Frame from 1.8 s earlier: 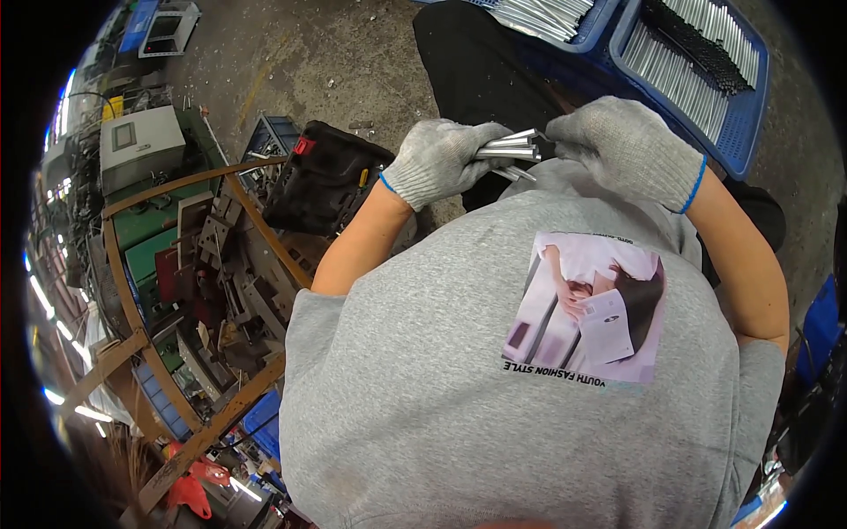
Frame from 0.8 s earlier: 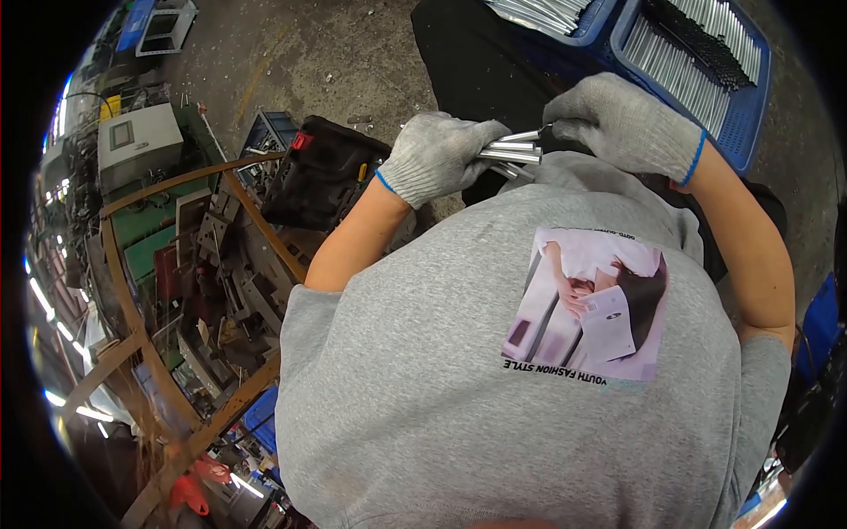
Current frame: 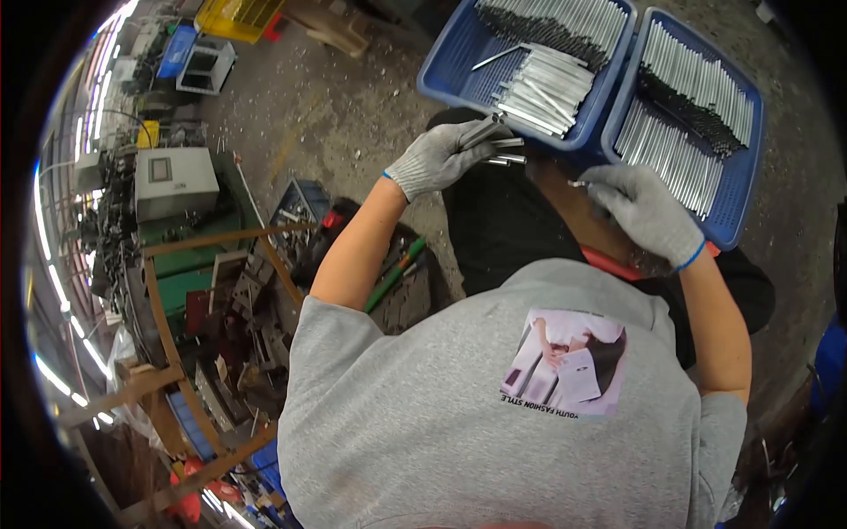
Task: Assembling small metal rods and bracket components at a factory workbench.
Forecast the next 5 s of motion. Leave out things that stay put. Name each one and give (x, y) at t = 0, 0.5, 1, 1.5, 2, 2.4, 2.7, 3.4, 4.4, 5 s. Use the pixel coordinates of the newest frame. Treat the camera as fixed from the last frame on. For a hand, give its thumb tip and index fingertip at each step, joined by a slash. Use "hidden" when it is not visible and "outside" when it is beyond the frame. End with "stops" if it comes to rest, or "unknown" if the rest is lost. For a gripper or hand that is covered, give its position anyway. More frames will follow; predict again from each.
blue-handled deburring tool: (585, 185) (622, 200) (616, 211) (617, 210) (634, 222) (630, 213) (626, 204) (648, 221) (647, 226) (651, 228)
handful of silver metal tubes: (492, 140) (541, 87) (543, 106) (544, 102) (538, 109) stops
small bunch of silver metal tubes: (496, 58) (496, 58) (496, 58) (496, 58) (502, 60) (508, 63) (549, 81) (618, 183) (624, 204) (623, 201)
left hand: (495, 150)/(504, 132) (532, 99)/(542, 84) (531, 114)/(553, 100) (527, 103)/(549, 94) (484, 67)/(483, 68) (491, 67)/(489, 62) (544, 93)/(542, 82) (608, 191)/(605, 180) (603, 198)/(622, 191) (604, 199)/(618, 191)
right hand: (595, 190)/(585, 184) (629, 208)/(619, 203) (623, 216)/(615, 217) (623, 216)/(615, 213) (640, 227)/(632, 222) (634, 220)/(625, 217) (631, 212)/(626, 203) (651, 228)/(648, 215) (652, 235)/(648, 221) (653, 235)/(647, 225)

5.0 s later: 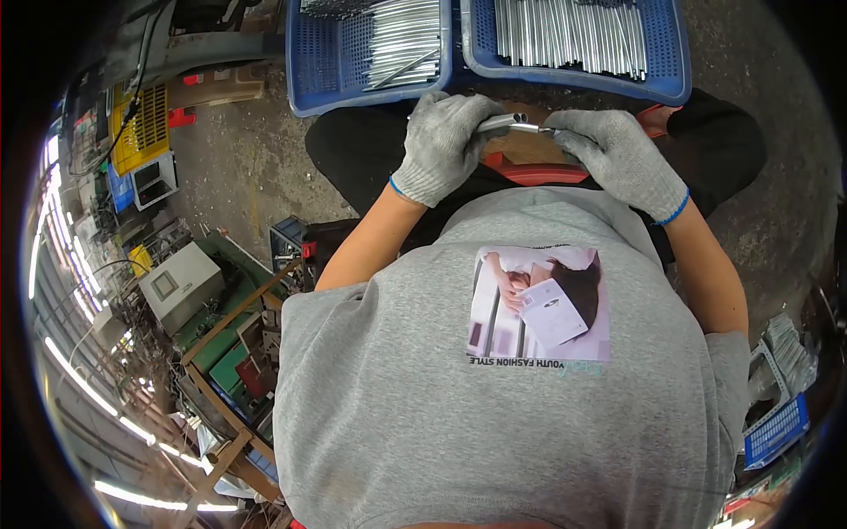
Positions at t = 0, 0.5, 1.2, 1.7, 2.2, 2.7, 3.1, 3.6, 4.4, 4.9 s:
blue-handled deburring tool: (556, 132) (562, 134) (560, 138) (555, 139) (550, 146) (561, 140) (553, 143) (553, 143) (545, 154) (550, 139)
small bunch of silver metal tubes: (499, 124) (504, 133) (514, 145) (512, 147) (509, 148) (508, 157) (511, 162) (512, 162) (509, 160) (510, 154)
left hand: (488, 127)/(496, 112) (505, 137)/(502, 127) (487, 141)/(508, 125) (485, 144)/(508, 126) (488, 144)/(505, 128) (511, 153)/(506, 142) (513, 159)/(505, 151) (512, 157)/(505, 147) (506, 153)/(502, 140) (506, 149)/(500, 140)
right hand: (560, 139)/(552, 129) (571, 141)/(563, 124) (567, 147)/(560, 134) (564, 148)/(556, 136) (555, 153)/(548, 144) (571, 150)/(562, 131) (557, 151)/(552, 137) (559, 151)/(554, 135) (553, 157)/(545, 151) (554, 148)/(546, 138)

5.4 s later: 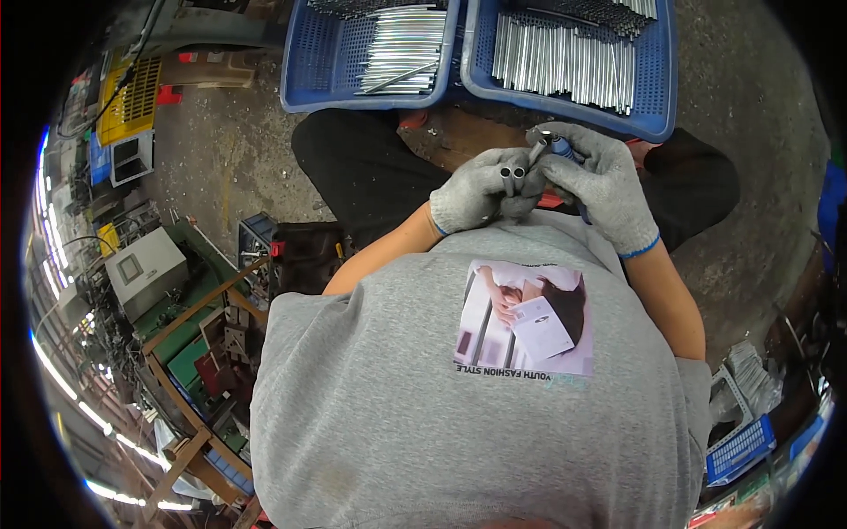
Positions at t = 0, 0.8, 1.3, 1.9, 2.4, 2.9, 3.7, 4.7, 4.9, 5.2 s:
blue-handled deburring tool: (562, 149) (572, 160) (590, 147) (595, 160) (588, 156) (586, 147) (582, 137) (562, 161) stops
small bunch of silver metal tubes: (519, 172) (528, 165) (528, 144) (531, 150) (538, 158) (537, 153) (527, 144) (524, 160) stops
left hand: (518, 174)/(530, 186) (529, 168)/(548, 169) (546, 142)/(554, 165) (546, 148)/(555, 179) (546, 165)/(552, 194) (541, 152)/(556, 183) (533, 141)/(532, 153) (520, 158)/(516, 157) (514, 161)/(520, 153) (503, 163)/(523, 151)
right hand: (541, 163)/(532, 138) (537, 170)/(533, 141) (551, 147)/(556, 140) (564, 140)/(550, 126) (553, 152)/(539, 136) (549, 146)/(541, 132) (577, 147)/(574, 128) (571, 167)/(563, 153) (572, 171)/(565, 157) (566, 168)/(562, 155)

